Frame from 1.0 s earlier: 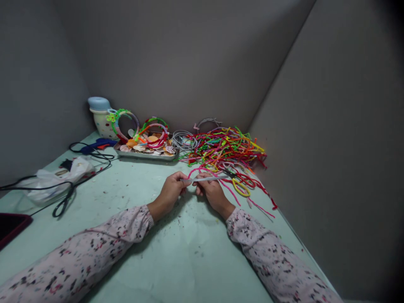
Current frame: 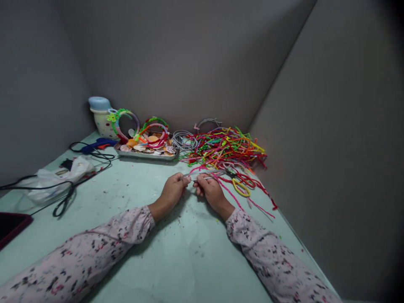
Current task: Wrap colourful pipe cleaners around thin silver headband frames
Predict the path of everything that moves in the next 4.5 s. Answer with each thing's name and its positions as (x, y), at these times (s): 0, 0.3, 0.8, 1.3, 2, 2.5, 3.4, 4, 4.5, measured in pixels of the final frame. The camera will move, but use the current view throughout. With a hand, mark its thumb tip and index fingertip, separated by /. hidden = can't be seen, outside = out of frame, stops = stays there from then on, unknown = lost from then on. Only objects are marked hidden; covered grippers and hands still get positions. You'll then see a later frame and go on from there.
thin silver headband frame: (202, 174) (202, 174) (202, 175) (203, 175) (202, 166) (200, 159) (194, 159) (205, 185) (198, 185)
pink pipe cleaner: (218, 179) (218, 179) (215, 176) (217, 179) (217, 176) (220, 180) (209, 170) (210, 169) (212, 174)
right hand: (198, 176)/(196, 185) (198, 177)/(196, 185) (199, 175)/(196, 185) (198, 175)/(195, 185) (200, 173)/(198, 181) (200, 178)/(198, 170) (204, 175)/(205, 164) (200, 177)/(198, 185) (198, 179)/(197, 189)

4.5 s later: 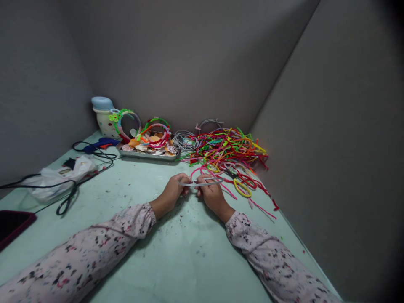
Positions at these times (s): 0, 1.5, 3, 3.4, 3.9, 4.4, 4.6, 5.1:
thin silver headband frame: (199, 184) (207, 174) (205, 176) (205, 178) (207, 187) (206, 180) (204, 178) (195, 163)
pink pipe cleaner: (213, 174) (215, 178) (214, 180) (224, 198) (226, 198) (227, 199) (226, 195) (219, 189)
left hand: (192, 179)/(190, 185) (195, 180)/(194, 177) (195, 180)/(194, 181) (196, 182)/(194, 183) (196, 182)/(195, 184) (195, 181)/(194, 185) (195, 182)/(194, 187) (191, 175)/(188, 182)
right hand: (199, 179)/(198, 188) (201, 173)/(199, 186) (201, 175)/(198, 186) (200, 177)/(199, 186) (200, 175)/(199, 186) (199, 175)/(199, 186) (200, 176)/(198, 187) (205, 175)/(204, 177)

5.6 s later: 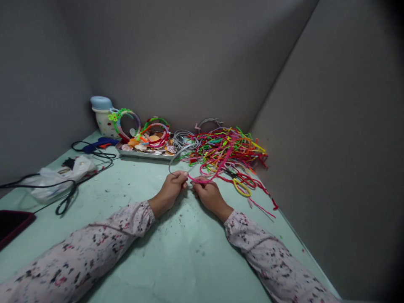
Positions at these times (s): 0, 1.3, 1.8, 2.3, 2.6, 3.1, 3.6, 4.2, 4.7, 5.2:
thin silver headband frame: (179, 151) (195, 157) (195, 160) (198, 160) (204, 166) (202, 169) (201, 164) (202, 165) (203, 169) (205, 174)
pink pipe cleaner: (217, 173) (221, 187) (216, 175) (220, 178) (223, 179) (225, 197) (220, 171) (223, 168) (227, 166) (219, 168)
left hand: (190, 172)/(187, 181) (196, 180)/(192, 189) (197, 179)/(191, 191) (197, 181)/(193, 191) (196, 179)/(193, 187) (192, 184)/(193, 181) (193, 182)/(192, 180) (193, 181)/(192, 180) (196, 180)/(192, 181) (196, 181)/(189, 182)
right hand: (194, 183)/(190, 187) (204, 171)/(202, 176) (204, 173)/(200, 177) (201, 174)/(200, 183) (200, 172)/(199, 187) (200, 171)/(198, 185) (200, 172)/(198, 188) (199, 172)/(197, 185) (199, 174)/(197, 185) (198, 175)/(196, 187)

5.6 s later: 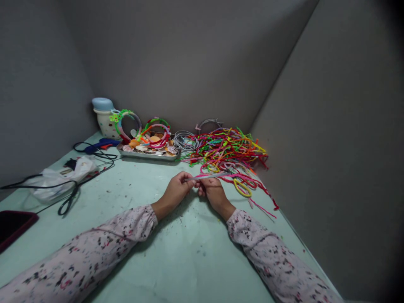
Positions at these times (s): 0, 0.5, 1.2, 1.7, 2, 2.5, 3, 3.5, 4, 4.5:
pink pipe cleaner: (218, 171) (221, 175) (220, 180) (220, 177) (221, 179) (219, 181) (220, 177) (220, 176) (221, 176) (224, 179)

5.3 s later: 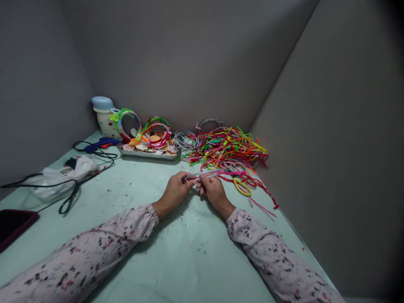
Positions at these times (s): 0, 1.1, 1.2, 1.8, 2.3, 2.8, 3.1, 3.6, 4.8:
thin silver headband frame: (205, 173) (205, 173) (205, 172) (207, 190) (184, 160) (168, 157) (168, 157) (190, 157) (200, 163)
pink pipe cleaner: (226, 174) (228, 172) (228, 171) (227, 173) (226, 169) (224, 162) (225, 167) (218, 183) (226, 179)
left hand: (196, 181)/(196, 181) (195, 181)/(195, 183) (195, 181)/(195, 182) (196, 182)/(195, 182) (196, 178)/(194, 178) (194, 174)/(191, 174) (196, 176)/(193, 177) (200, 183)/(196, 185) (196, 179)/(190, 188)
right hand: (201, 174)/(198, 188) (200, 174)/(198, 187) (200, 174)/(199, 187) (200, 174)/(200, 186) (204, 171)/(199, 170) (203, 174)/(200, 180) (199, 177)/(196, 176) stops

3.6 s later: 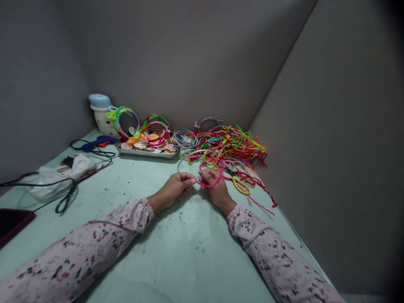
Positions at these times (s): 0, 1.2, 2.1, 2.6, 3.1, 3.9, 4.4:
thin silver headband frame: (188, 155) (199, 161) (201, 163) stops
pink pipe cleaner: (217, 181) (225, 177) (226, 177) (224, 173) (222, 172) (225, 172) (225, 168)
left hand: (198, 181)/(195, 182) (195, 177)/(189, 185) (193, 173)/(189, 183) (194, 175)/(189, 186) (194, 174)/(190, 183) (193, 180)/(192, 177) (193, 178)/(192, 177)

